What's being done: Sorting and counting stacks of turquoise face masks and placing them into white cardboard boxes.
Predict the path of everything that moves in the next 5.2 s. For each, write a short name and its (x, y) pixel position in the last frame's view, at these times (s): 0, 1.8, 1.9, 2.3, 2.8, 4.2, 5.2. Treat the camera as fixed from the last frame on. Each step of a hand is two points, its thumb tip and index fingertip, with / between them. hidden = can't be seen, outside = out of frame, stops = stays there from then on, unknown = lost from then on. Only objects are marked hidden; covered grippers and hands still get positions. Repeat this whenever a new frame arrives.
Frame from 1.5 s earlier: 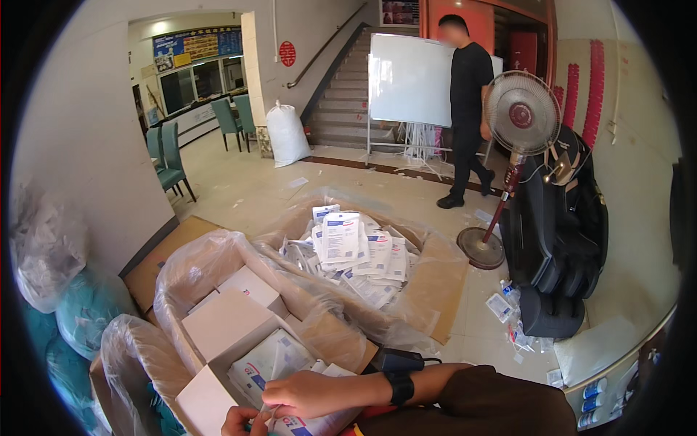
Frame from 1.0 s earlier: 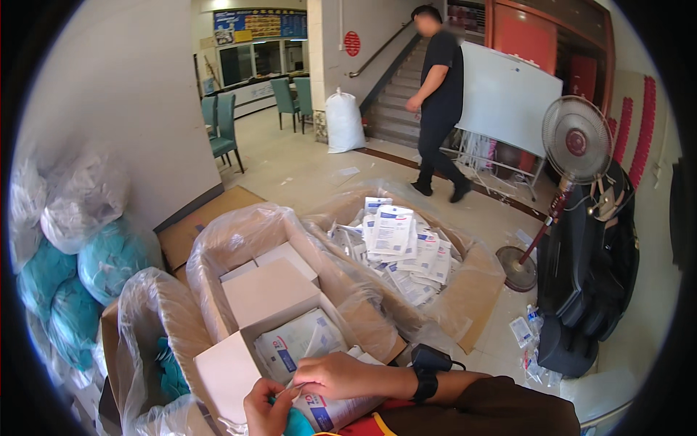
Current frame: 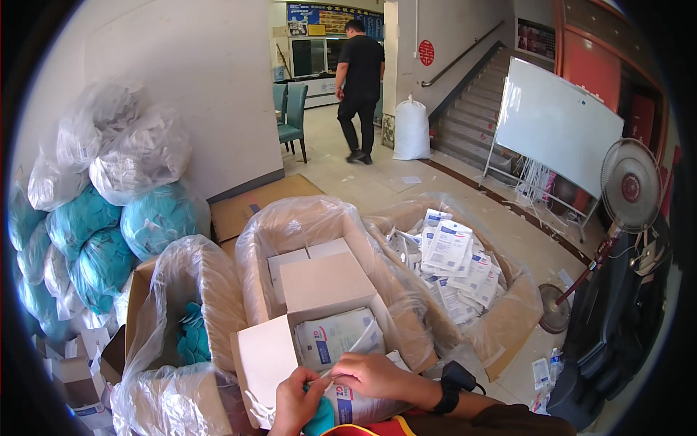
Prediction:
white printed mask wrapper: (363, 402) (363, 401) (363, 401) (363, 401) (363, 394) (361, 389) (363, 388)

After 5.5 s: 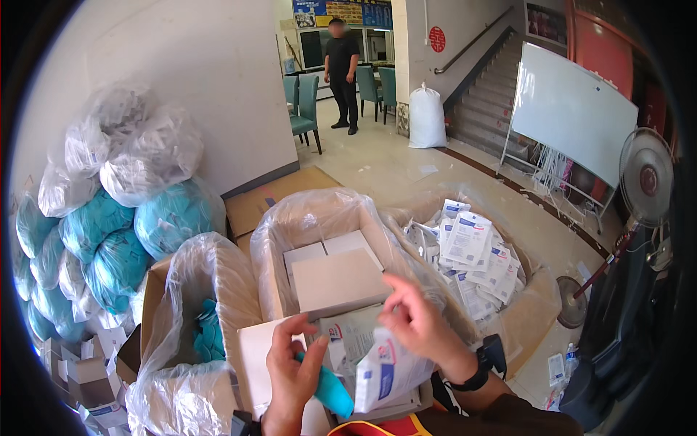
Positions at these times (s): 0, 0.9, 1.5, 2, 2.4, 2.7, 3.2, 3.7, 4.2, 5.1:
turquoise face mask: (332, 391) (349, 396) (348, 396) (349, 395) (349, 395) (350, 397) (352, 394) (346, 395) (323, 373) (323, 378)
white printed mask wrapper: (389, 372) (380, 394) (379, 393) (384, 388) (379, 380) (379, 368) (391, 348) (382, 368) (386, 369) (375, 372)
left hand: (326, 342)/(307, 320) (351, 346)/(350, 348) (352, 347)/(351, 349) (346, 346)/(345, 345) (344, 347)/(345, 346) (340, 348)/(340, 345) (341, 346)/(339, 345) (336, 344)/(333, 342) (308, 314)/(306, 304) (320, 313)/(327, 312)
right hand: (387, 317)/(388, 285) (354, 363)/(359, 355) (355, 365)/(357, 356) (361, 354)/(357, 329) (360, 342)/(356, 314) (366, 332)/(362, 298) (385, 308)/(387, 276) (368, 333)/(364, 301) (373, 325)/(373, 289) (356, 326)/(351, 306)

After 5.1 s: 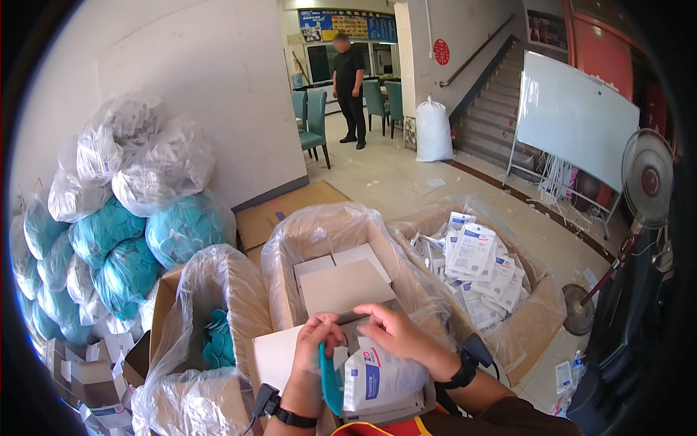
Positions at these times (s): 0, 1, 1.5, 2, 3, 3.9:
turquoise face mask: (330, 380) (342, 379) (344, 383) (341, 381) (342, 384) (348, 386)
left hand: (328, 320)/(335, 319) (347, 330)/(350, 333) (351, 333)/(351, 335) (344, 329)/(344, 331) (347, 333)/(346, 332) (353, 335)/(353, 336)
right hand: (362, 331)/(357, 312) (361, 336)/(357, 322) (362, 349)/(361, 345) (372, 330)/(368, 317) (359, 334)/(356, 304) (355, 334)/(347, 316)

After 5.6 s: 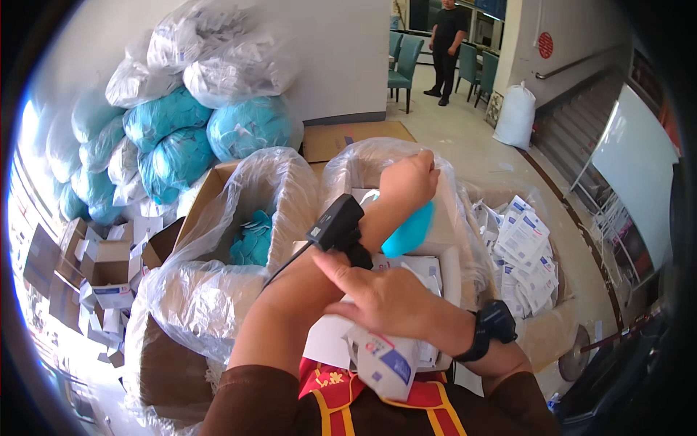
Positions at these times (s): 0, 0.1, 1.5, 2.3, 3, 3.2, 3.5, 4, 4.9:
turquoise face mask: (409, 232) (401, 235) (234, 331) (364, 345) (364, 344) (366, 340) (361, 330) (359, 328) (366, 347)
white printed mask wrapper: (383, 363) (388, 363) (580, 377) (442, 366) (442, 367) (443, 364) (442, 361) (443, 361) (423, 327)
right hand: (337, 329)/(323, 272) (343, 312)/(335, 266) (592, 401)/(608, 381) (421, 319)/(428, 310) (422, 312)/(427, 305) (423, 311)/(427, 305) (422, 310)/(426, 299) (424, 312)/(428, 301) (421, 274)/(428, 264)

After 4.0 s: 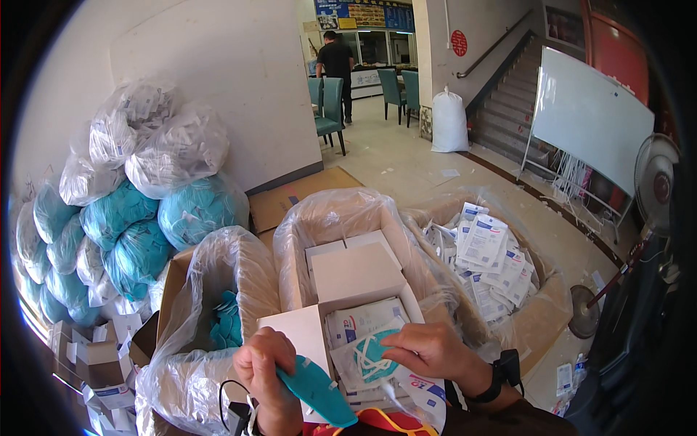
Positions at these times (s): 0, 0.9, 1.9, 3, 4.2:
turquoise face mask: (317, 391) (344, 400) (368, 367) hidden (361, 372)
white printed mask wrapper: (420, 395) (389, 371) (396, 375) (393, 384) (394, 386)
left hand: (257, 352)/(288, 361) (375, 345)/(369, 331) (364, 313)/(367, 323) unknown
right hand: (386, 357)/(387, 346) (372, 325)/(376, 314) (366, 346)/(371, 346) (367, 358)/(373, 357) (368, 360)/(373, 359)

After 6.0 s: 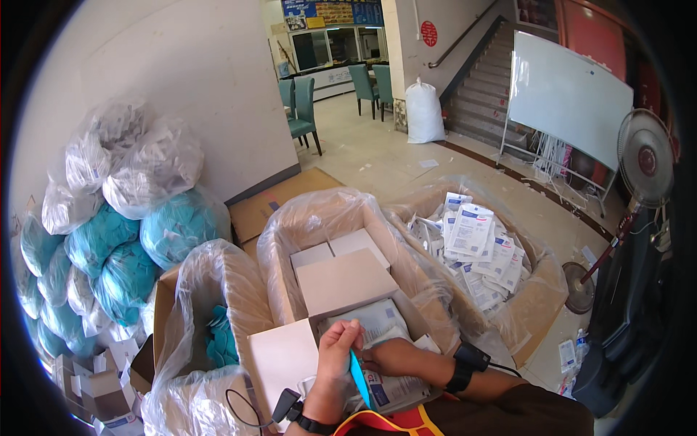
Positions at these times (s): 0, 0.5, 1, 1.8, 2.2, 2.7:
turquoise face mask: (358, 378) (255, 433) outside hidden hidden hidden
white printed mask wrapper: (392, 386) (385, 386) (391, 377) (386, 389) (393, 392) (387, 372)
left hand: (353, 320)/(359, 330) (265, 424)/(275, 417) outside outside outside outside
right hand: (365, 367)/(369, 363) (362, 369)/(373, 364) (368, 365)/(375, 360) (363, 371)/(373, 365) (368, 379)/(377, 372) (369, 351)/(373, 348)

